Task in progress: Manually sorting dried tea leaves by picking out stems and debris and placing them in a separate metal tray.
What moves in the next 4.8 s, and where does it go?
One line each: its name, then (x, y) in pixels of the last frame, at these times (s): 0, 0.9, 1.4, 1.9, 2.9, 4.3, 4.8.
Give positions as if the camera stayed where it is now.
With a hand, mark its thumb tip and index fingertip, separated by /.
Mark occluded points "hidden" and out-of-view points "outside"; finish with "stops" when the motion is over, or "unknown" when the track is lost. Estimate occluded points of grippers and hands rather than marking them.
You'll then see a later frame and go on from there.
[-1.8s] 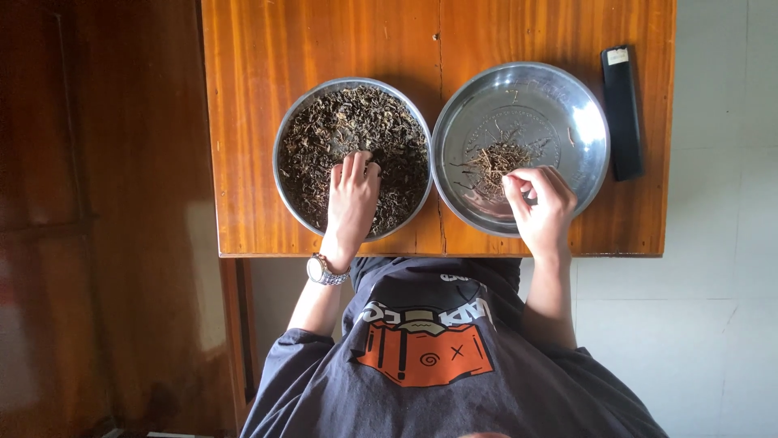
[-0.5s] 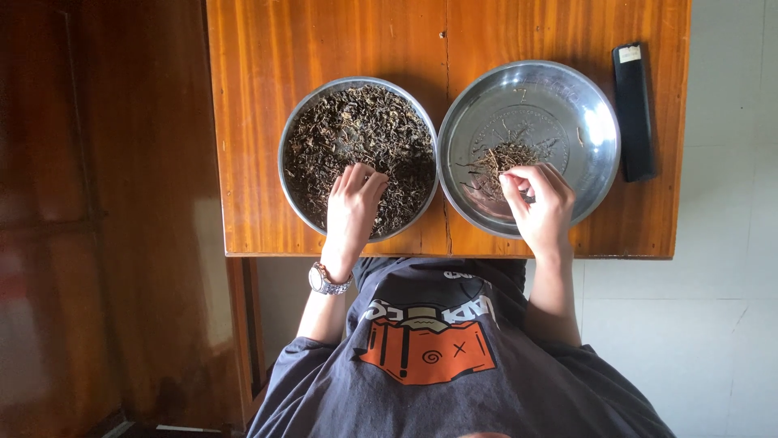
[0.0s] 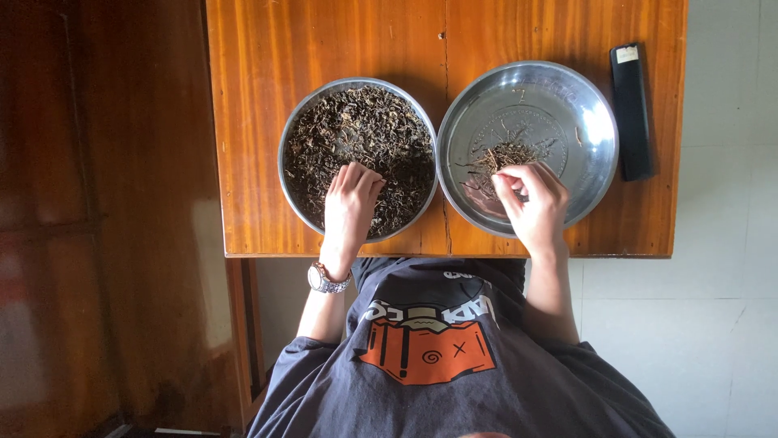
thin brown tea stem: hidden (393, 188) (427, 174) hidden hidden hidden hidden
left hand: (382, 181)/(377, 183) (394, 191)/(385, 196) (392, 188)/(379, 185) (381, 185)/(378, 177) (376, 189)/(374, 177) (384, 185)/(367, 191) (390, 200)/(383, 180)
right hand: (499, 174)/(500, 177) (395, 189)/(401, 185) (435, 174)/(435, 171) (523, 161)/(527, 159) (518, 163)/(526, 169) (497, 170)/(502, 172) (496, 171)/(502, 173)

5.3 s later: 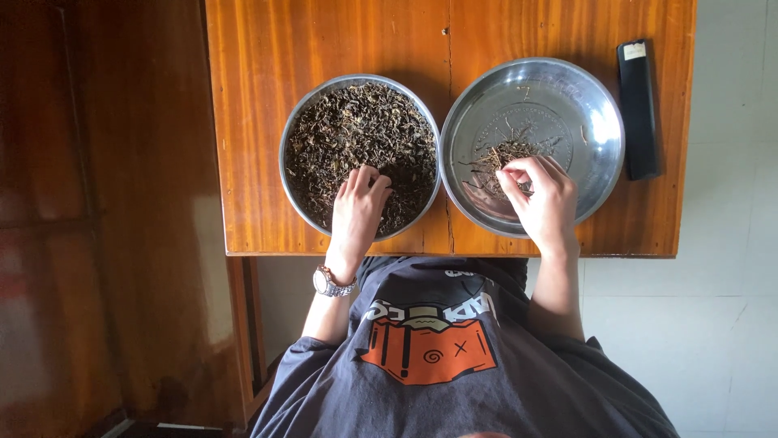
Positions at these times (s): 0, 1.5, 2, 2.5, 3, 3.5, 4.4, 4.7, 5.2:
thin brown tea stem: hidden hidden hidden (416, 197) (475, 175) hidden hidden hidden hidden
left hand: (389, 191)/(385, 188) (393, 187)/(384, 194) (397, 188)/(390, 194) (412, 202)/(410, 205) (399, 193)/(389, 176) (393, 191)/(386, 178) (383, 188)/(383, 182) (383, 186)/(383, 183) (394, 187)/(388, 168)
right hand: (501, 170)/(508, 174) (501, 172)/(507, 174) (480, 175)/(483, 172) (420, 200)/(419, 194) (483, 173)/(483, 175) (520, 165)/(521, 174) (518, 167)/(525, 175) (512, 166)/(517, 173) (513, 168)/(518, 174)

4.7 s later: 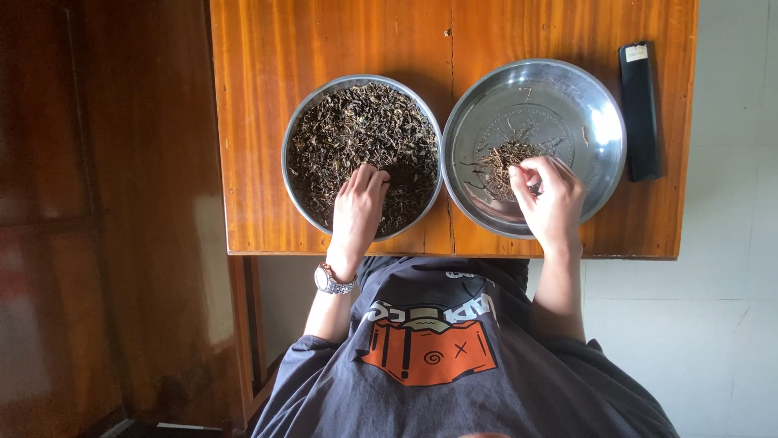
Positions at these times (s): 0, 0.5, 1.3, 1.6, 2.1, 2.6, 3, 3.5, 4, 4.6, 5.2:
thin brown tea stem: hidden hidden hidden hidden hidden hidden hidden hidden hidden (389, 178) (405, 185)
left hand: (385, 185)/(385, 183) (397, 187)/(391, 168) (382, 182)/(378, 178) (369, 178)/(363, 172) (373, 184)/(363, 173) (376, 235)/(362, 223) (370, 208)/(366, 200) (378, 153)/(388, 150) (382, 155)/(385, 158) (385, 180)/(385, 179) (405, 190)/(401, 189)
right hand: (515, 166)/(520, 173) (516, 168)/(521, 174) (489, 172)/(497, 170) (415, 172)/(420, 162) (384, 156)/(383, 144) (395, 161)/(401, 160) (475, 153)/(484, 158) (526, 164)/(532, 163) (508, 167)/(514, 162) (413, 182)/(416, 176) (405, 192)/(415, 190)

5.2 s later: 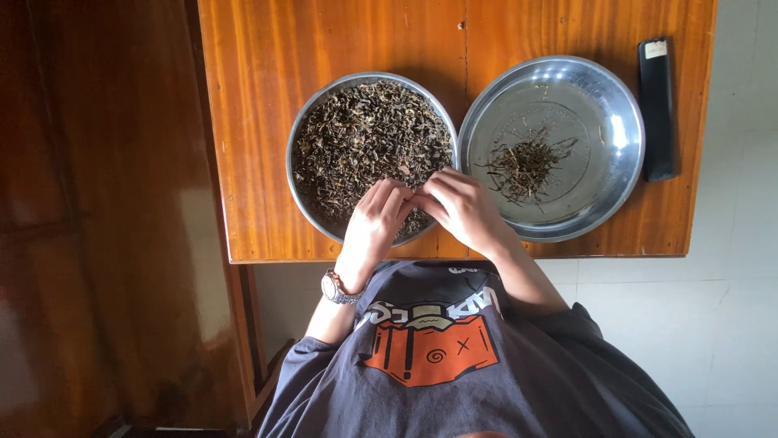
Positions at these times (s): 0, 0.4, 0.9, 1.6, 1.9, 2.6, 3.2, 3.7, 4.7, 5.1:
thin brown tea stem: (413, 192) (431, 189) (499, 168) hidden hidden hidden hidden hidden hidden hidden
left hand: (414, 198)/(411, 197) (426, 193)/(427, 192) (370, 161)/(362, 132) (363, 161)/(360, 156) (371, 160)/(360, 157) (377, 163)/(360, 167) (367, 157)/(365, 158) (371, 163)/(365, 163) (381, 177)/(375, 179) (344, 164)/(349, 142)
right hand: (414, 200)/(423, 197) (435, 191)/(438, 190) (505, 170)/(505, 164) (524, 163)/(532, 165) (523, 161)/(529, 163) (518, 162)/(525, 163) (515, 162)/(522, 161) (522, 161)/(530, 158) (435, 196)/(435, 185) (464, 199)/(464, 188)

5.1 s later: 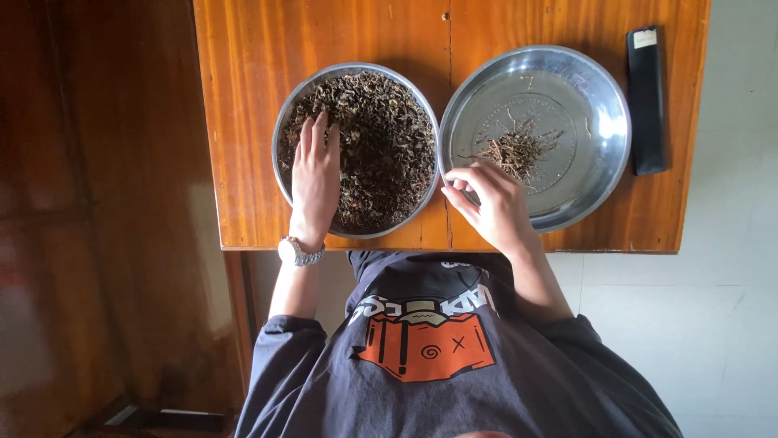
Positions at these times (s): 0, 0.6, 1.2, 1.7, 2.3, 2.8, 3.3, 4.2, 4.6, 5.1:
thin brown tea stem: hidden hidden hidden hidden (379, 166) (386, 168) (410, 170) (431, 170) (396, 173) (390, 182)
left hand: (331, 152)/(336, 129) (343, 149)/(339, 143) (345, 143)/(339, 139) (359, 163)/(361, 148) (373, 164)/(368, 158) (380, 173)/(385, 167) (401, 179)/(405, 176) (422, 179)/(427, 170) (395, 185)/(396, 177) (377, 179)/(374, 169)
right hand: (447, 187)/(447, 176) (478, 218)/(480, 211) (486, 226)/(487, 220) (443, 218)/(446, 206) (379, 184)/(379, 171) (393, 177)/(389, 169) (645, 290)/(653, 293) (647, 335)/(685, 259) (390, 179)/(400, 168) (395, 179)/(401, 178)

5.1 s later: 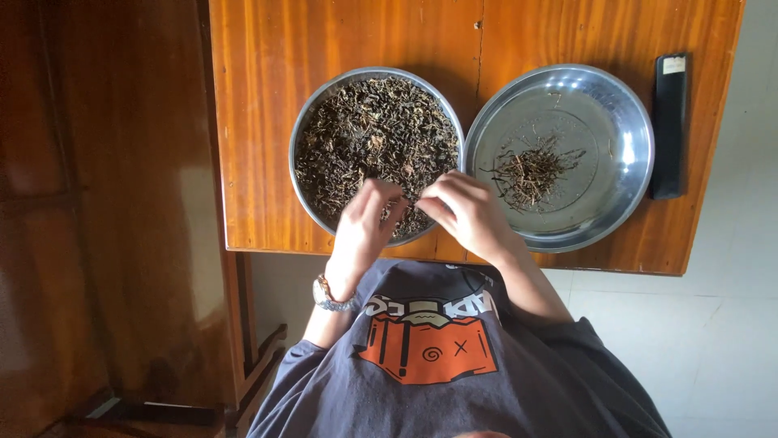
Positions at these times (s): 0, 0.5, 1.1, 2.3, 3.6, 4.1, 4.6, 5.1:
thin brown tea stem: (416, 202) (533, 186) hidden hidden hidden hidden hidden hidden
left hand: (402, 198)/(401, 190) (385, 174)/(376, 148) (374, 166)/(379, 161) (393, 202)/(399, 193) (402, 206)/(407, 198) (397, 202)/(400, 193) stops
right hand: (421, 200)/(426, 198) (537, 185)/(544, 183) (541, 184)/(549, 186) (392, 199)/(408, 188) (408, 202)/(413, 199) (406, 197)/(407, 195) stops

